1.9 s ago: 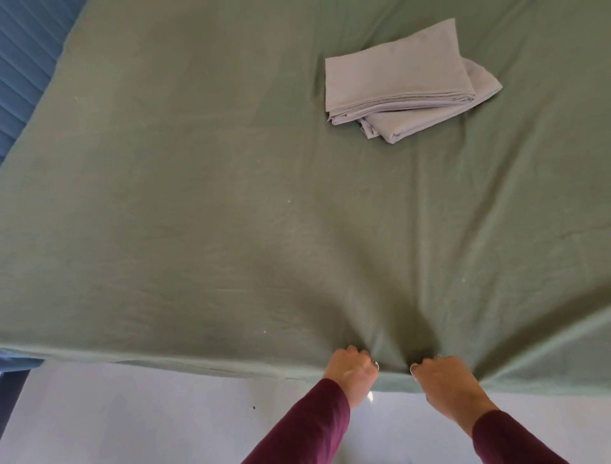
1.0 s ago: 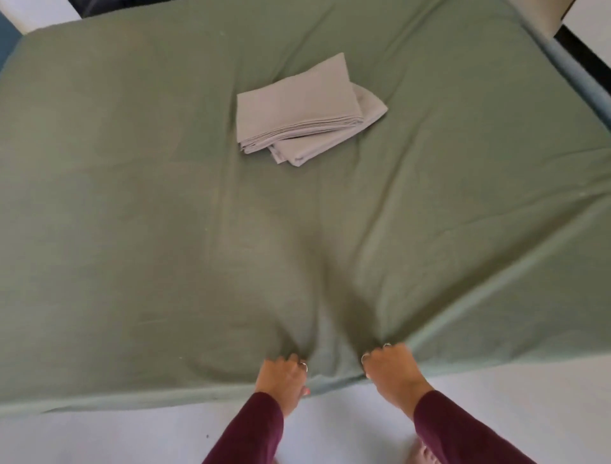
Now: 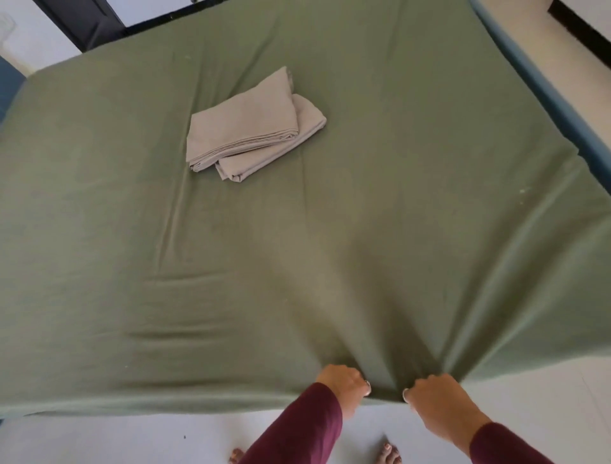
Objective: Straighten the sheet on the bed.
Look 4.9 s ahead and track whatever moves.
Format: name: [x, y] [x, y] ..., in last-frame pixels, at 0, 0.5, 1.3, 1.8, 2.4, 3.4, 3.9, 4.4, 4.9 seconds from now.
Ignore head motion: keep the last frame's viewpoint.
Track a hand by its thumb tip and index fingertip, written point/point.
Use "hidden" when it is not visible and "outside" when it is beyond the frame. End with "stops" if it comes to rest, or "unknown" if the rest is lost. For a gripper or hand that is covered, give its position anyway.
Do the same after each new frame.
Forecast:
olive green bed sheet: [286, 215] [311, 206] [365, 207] [391, 208] [400, 211] [445, 181] [460, 169] [405, 177] [430, 155]
left hand: [349, 393]/[355, 389] [434, 364]/[421, 340] [449, 352]/[442, 327] [448, 392]/[444, 362] [515, 404]/[505, 412] outside outside/[586, 276] outside/[583, 280] outside/[591, 277]
right hand: [417, 399]/[408, 395] [495, 359]/[494, 331] [546, 389]/[541, 351] [555, 392]/[549, 366] [589, 407]/[570, 406] outside/[610, 222] outside/[594, 237] outside/[576, 241] outside/[589, 242]

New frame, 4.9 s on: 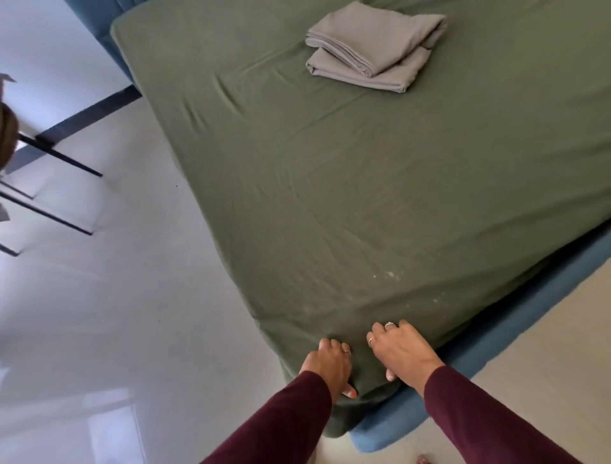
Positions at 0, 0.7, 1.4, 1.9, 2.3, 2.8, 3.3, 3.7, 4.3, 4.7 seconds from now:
olive green bed sheet: [363, 153] [366, 158] [353, 162] [393, 126] [444, 127] [460, 123] [461, 125] [463, 122] [495, 95] [482, 102]
left hand: [355, 386]/[340, 342] [348, 414]/[344, 409] [333, 423]/[333, 413] [410, 342]/[406, 336] [530, 267]/[499, 243] [536, 251]/[522, 256] [544, 280]/[532, 273] [543, 279]/[521, 270] outside outside/[606, 171]
right hand: [385, 364]/[373, 331] [430, 455]/[406, 436] [417, 458]/[387, 435] [471, 315]/[459, 304] [559, 238]/[542, 209] outside/[593, 242] outside/[609, 260] [597, 249]/[599, 258] outside outside

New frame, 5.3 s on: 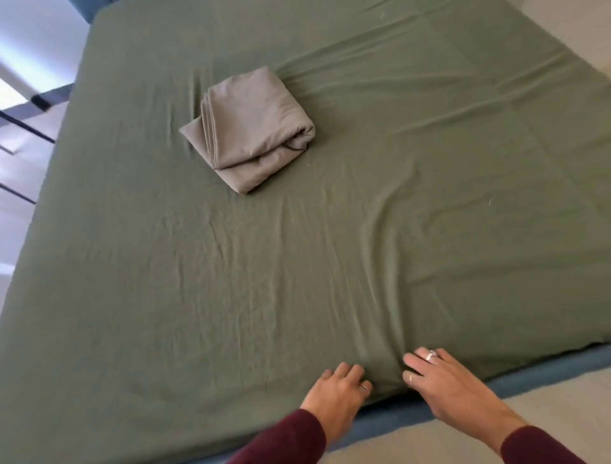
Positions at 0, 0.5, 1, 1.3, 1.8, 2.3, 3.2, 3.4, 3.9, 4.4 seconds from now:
olive green bed sheet: [305, 220] [321, 222] [324, 222] [312, 223] [298, 222] [274, 226] [265, 226] [280, 219] [409, 176] [475, 159]
left hand: [346, 435]/[355, 417] [348, 377]/[357, 367] [371, 397]/[380, 388] [367, 404]/[375, 401] [326, 431]/[315, 422] outside [195, 451]/[204, 443] [212, 449]/[215, 438] [530, 302]/[503, 293] outside
right hand: [433, 391]/[421, 393] [428, 363]/[396, 361] [463, 389]/[441, 397] [425, 393]/[421, 385] [366, 414]/[381, 397] [282, 422]/[269, 402] [277, 426]/[266, 422] [301, 402]/[295, 404] outside/[603, 272] outside

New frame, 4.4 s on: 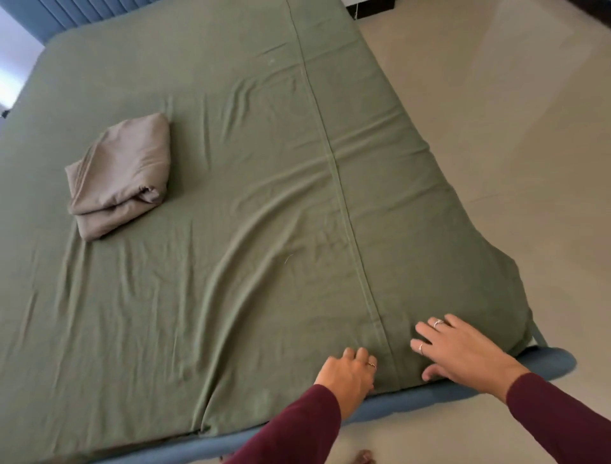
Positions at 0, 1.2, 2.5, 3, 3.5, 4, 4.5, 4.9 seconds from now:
olive green bed sheet: [248, 225] [246, 231] [287, 238] [277, 222] [297, 195] [318, 181] [306, 200] [306, 191]
left hand: [354, 433]/[351, 397] [395, 392]/[382, 390] [426, 371]/[406, 382] [414, 293]/[385, 299] [427, 243]/[377, 232] [461, 270]/[418, 273] [527, 327]/[468, 299] [539, 321]/[481, 297]
right hand: [427, 374]/[432, 348] [491, 309]/[506, 311] [529, 269]/[539, 285] unknown

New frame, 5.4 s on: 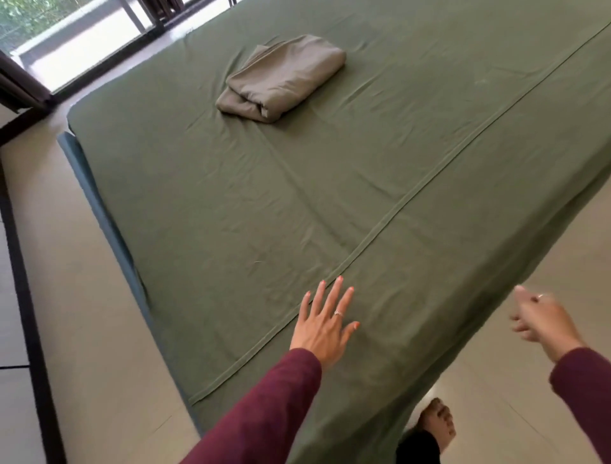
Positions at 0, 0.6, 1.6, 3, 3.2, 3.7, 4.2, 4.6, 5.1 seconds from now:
olive green bed sheet: [334, 191] [372, 165] [409, 150] [432, 106] [449, 97] [439, 110] [443, 79] [503, 38] [553, 11]
left hand: [355, 322]/[347, 293] [503, 257]/[475, 244] [510, 259]/[499, 259] [606, 176]/[599, 178] outside [606, 166]/[588, 175] [599, 170]/[589, 162] outside outside
right hand: [517, 288]/[513, 311] [517, 210]/[529, 231] [541, 230]/[553, 249] outside outside outside outside outside outside

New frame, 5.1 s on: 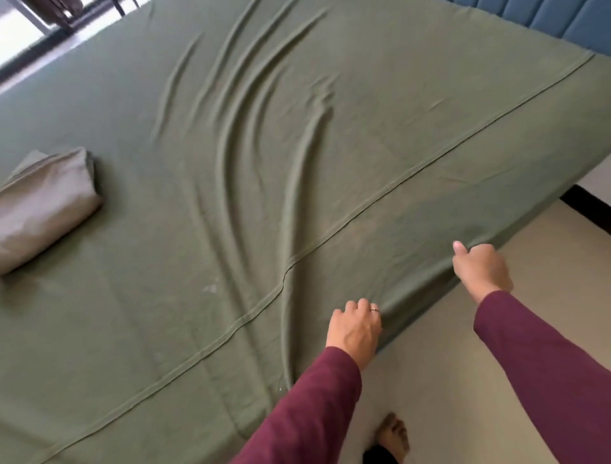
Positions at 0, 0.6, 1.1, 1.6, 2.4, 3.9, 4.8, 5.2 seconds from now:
olive green bed sheet: [258, 210] [307, 153] [318, 115] [351, 98] [405, 60] hidden [133, 303] [79, 360]
left hand: [377, 363]/[367, 342] [434, 292]/[417, 293] [452, 172]/[442, 171] [493, 161]/[472, 170] [539, 131]/[514, 108] unknown
right hand: [455, 243]/[464, 264] [520, 230]/[522, 257] [551, 145]/[575, 182] [607, 144]/[603, 161] outside unknown

